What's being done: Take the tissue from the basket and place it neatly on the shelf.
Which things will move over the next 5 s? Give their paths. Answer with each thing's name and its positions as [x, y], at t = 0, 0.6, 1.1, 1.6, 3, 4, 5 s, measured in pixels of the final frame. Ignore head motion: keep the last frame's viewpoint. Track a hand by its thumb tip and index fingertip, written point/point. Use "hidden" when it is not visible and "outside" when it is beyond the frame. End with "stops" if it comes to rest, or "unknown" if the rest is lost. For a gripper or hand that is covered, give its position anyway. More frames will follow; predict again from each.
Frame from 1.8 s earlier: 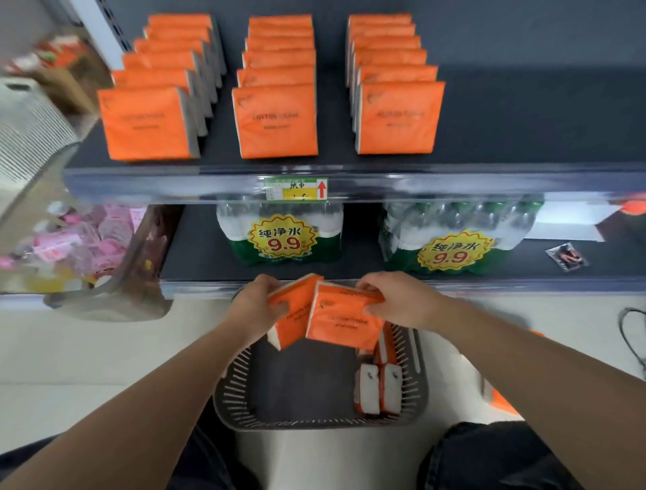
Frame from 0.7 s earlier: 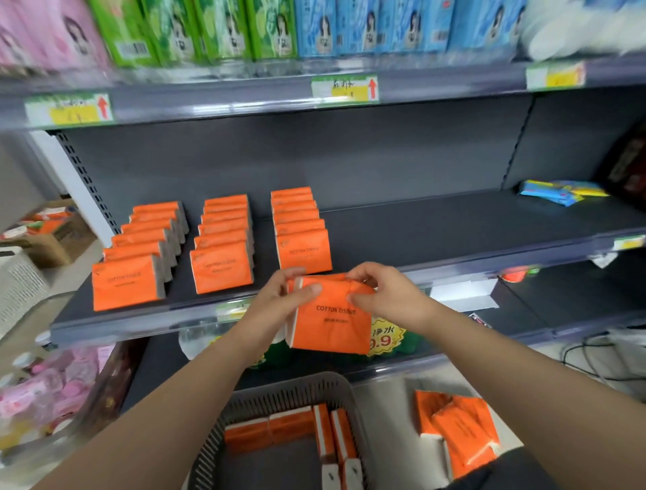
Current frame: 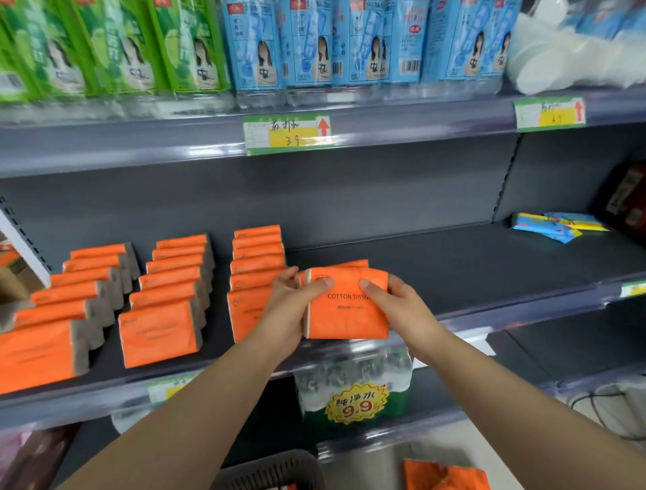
orange tissue pack: [338, 266] [339, 228] [331, 222] stops
orange tissue pack: [346, 303] [346, 254] [336, 245] stops
left hand: [336, 284]/[307, 271] [337, 231]/[325, 235] [325, 228]/[324, 224] [320, 230]/[320, 228] [322, 241]/[306, 220] [296, 265]/[283, 228] [221, 487]/[205, 419]
right hand: [361, 280]/[359, 278] [357, 235]/[358, 241] [347, 229]/[348, 227] [344, 229]/[342, 226] [344, 226]/[355, 215] [308, 259]/[316, 226] [262, 478]/[267, 408]

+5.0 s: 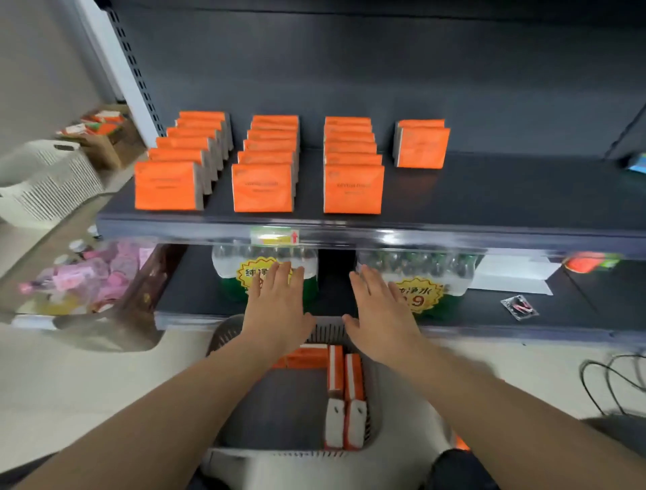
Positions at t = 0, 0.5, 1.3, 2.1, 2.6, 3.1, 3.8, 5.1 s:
orange tissue pack: hidden [267, 354] [267, 354] [263, 361] [260, 356] [279, 335] [305, 305] [431, 173]
orange tissue pack: [306, 357] [306, 357] [306, 357] [302, 361] [304, 353] [308, 355] [343, 312] [473, 186]
left hand: [311, 308]/[301, 259] [299, 394]/[284, 349] [257, 366]/[258, 342] [245, 359]/[246, 355] [248, 353]/[242, 356] [274, 330]/[273, 331] [324, 267]/[326, 282] [473, 156]/[433, 155]
right hand: [343, 311]/[352, 264] [340, 397]/[333, 351] [319, 369]/[311, 343] [322, 368]/[310, 348] [321, 347]/[314, 339] [323, 343]/[315, 333] [362, 302]/[355, 290] [499, 173]/[490, 170]

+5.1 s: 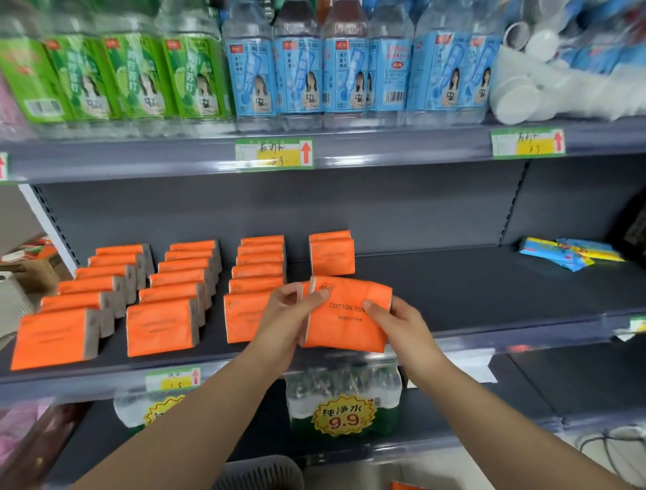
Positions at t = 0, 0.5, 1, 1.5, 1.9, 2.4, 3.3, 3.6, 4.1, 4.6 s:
orange tissue pack: [304, 308] [318, 277] [339, 253] stops
orange tissue pack: [347, 314] [352, 284] [344, 279] [340, 280] [339, 283] [338, 282] [339, 281] [343, 276] stops
left hand: [330, 294]/[311, 285] [335, 266]/[320, 257] [330, 263]/[325, 255] [326, 262]/[322, 252] [326, 262]/[322, 251] [324, 261]/[318, 251] [327, 256]/[305, 235] [320, 250]/[297, 224] [281, 279]/[261, 236] [224, 343]/[202, 290]
right hand: [365, 301]/[361, 296] [365, 268]/[365, 261] [354, 263]/[356, 256] [349, 265]/[352, 252] [347, 269]/[350, 254] [347, 272]/[349, 257] [341, 261]/[350, 230] [334, 259]/[346, 225] [297, 284]/[309, 237] [246, 356]/[260, 294]

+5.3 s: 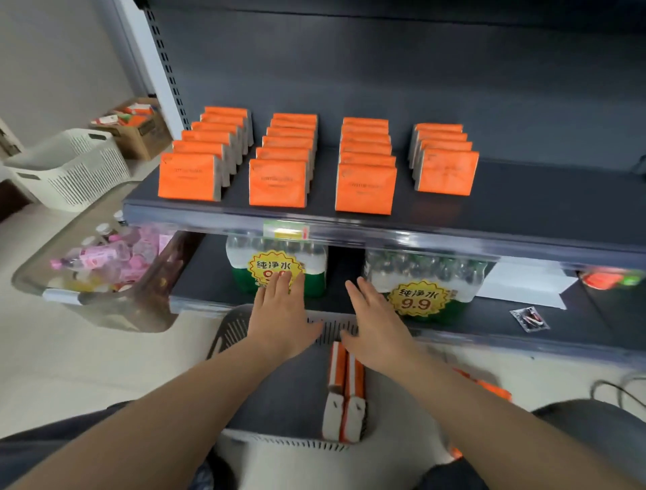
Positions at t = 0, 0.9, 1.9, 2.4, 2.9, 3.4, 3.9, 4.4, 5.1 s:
orange tissue pack: [336, 366] [336, 366] [336, 355] [330, 362] [317, 368] [304, 356] [299, 341] [308, 313] [378, 269]
orange tissue pack: [354, 376] [354, 376] [356, 364] [355, 366] [341, 385] [334, 365] [332, 349] [350, 311] [428, 272]
left hand: [320, 315]/[300, 266] [324, 382]/[304, 368] [337, 364]/[328, 367] [326, 375]/[321, 370] [310, 376]/[306, 368] [296, 354]/[294, 355] [299, 330]/[298, 338] [318, 283]/[322, 290] [413, 257]/[397, 242]
right hand: [339, 327]/[348, 275] [347, 384]/[338, 374] [351, 391]/[347, 389] [344, 387]/[342, 379] [348, 374]/[337, 367] [334, 354]/[329, 351] [329, 328]/[324, 329] [348, 283]/[342, 282] [427, 234]/[419, 232]

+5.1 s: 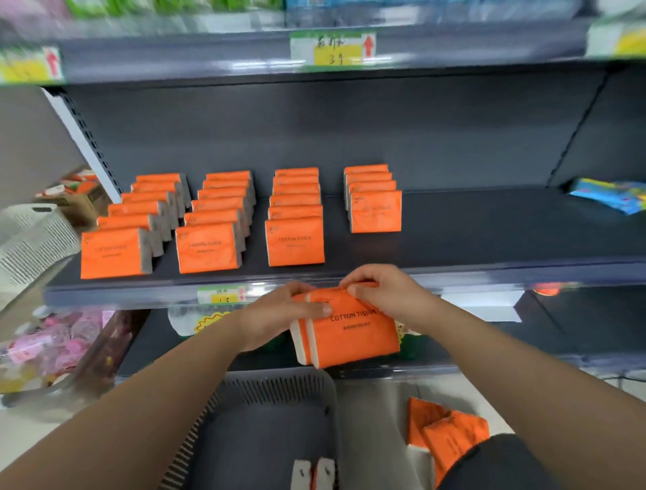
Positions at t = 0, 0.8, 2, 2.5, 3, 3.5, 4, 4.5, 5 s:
orange tissue pack: [301, 331] [345, 233] [383, 205] stops
orange tissue pack: [352, 325] [390, 235] [385, 236] [383, 240] stops
left hand: [331, 315]/[324, 295] [373, 214]/[340, 202] [379, 220]/[373, 206] [381, 229]/[369, 205] [373, 221]/[345, 201] [364, 204]/[345, 171] [311, 203]/[307, 156] [267, 270]/[250, 212] [253, 371]/[238, 316]
right hand: [347, 286]/[338, 286] [403, 215]/[398, 216] [394, 226]/[398, 209] [391, 228]/[397, 206] [391, 231]/[412, 194] [391, 213]/[401, 170] [358, 199]/[357, 143] [317, 267]/[303, 204] [291, 369]/[270, 312]

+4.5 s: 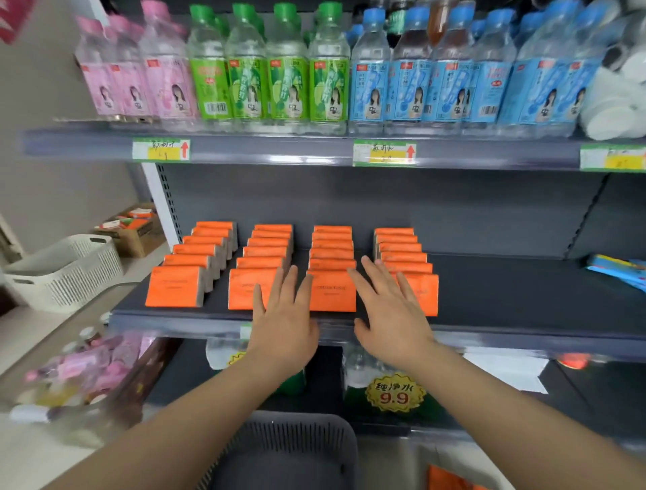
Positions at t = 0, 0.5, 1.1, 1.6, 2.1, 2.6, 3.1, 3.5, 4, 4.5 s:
orange tissue pack: hidden outside outside outside outside outside outside outside [278, 438] [338, 368]
orange tissue pack: hidden outside outside outside outside outside outside outside [323, 437] [375, 401]
left hand: [314, 314]/[306, 265] [291, 406]/[282, 353] outside/[266, 478] outside outside outside outside outside [269, 442]/[268, 440] [333, 363]/[330, 371]
right hand: [357, 316]/[350, 263] [326, 408]/[312, 352] outside/[302, 464] outside outside outside outside [312, 482]/[312, 468] [324, 428]/[330, 403] [366, 379]/[364, 358]

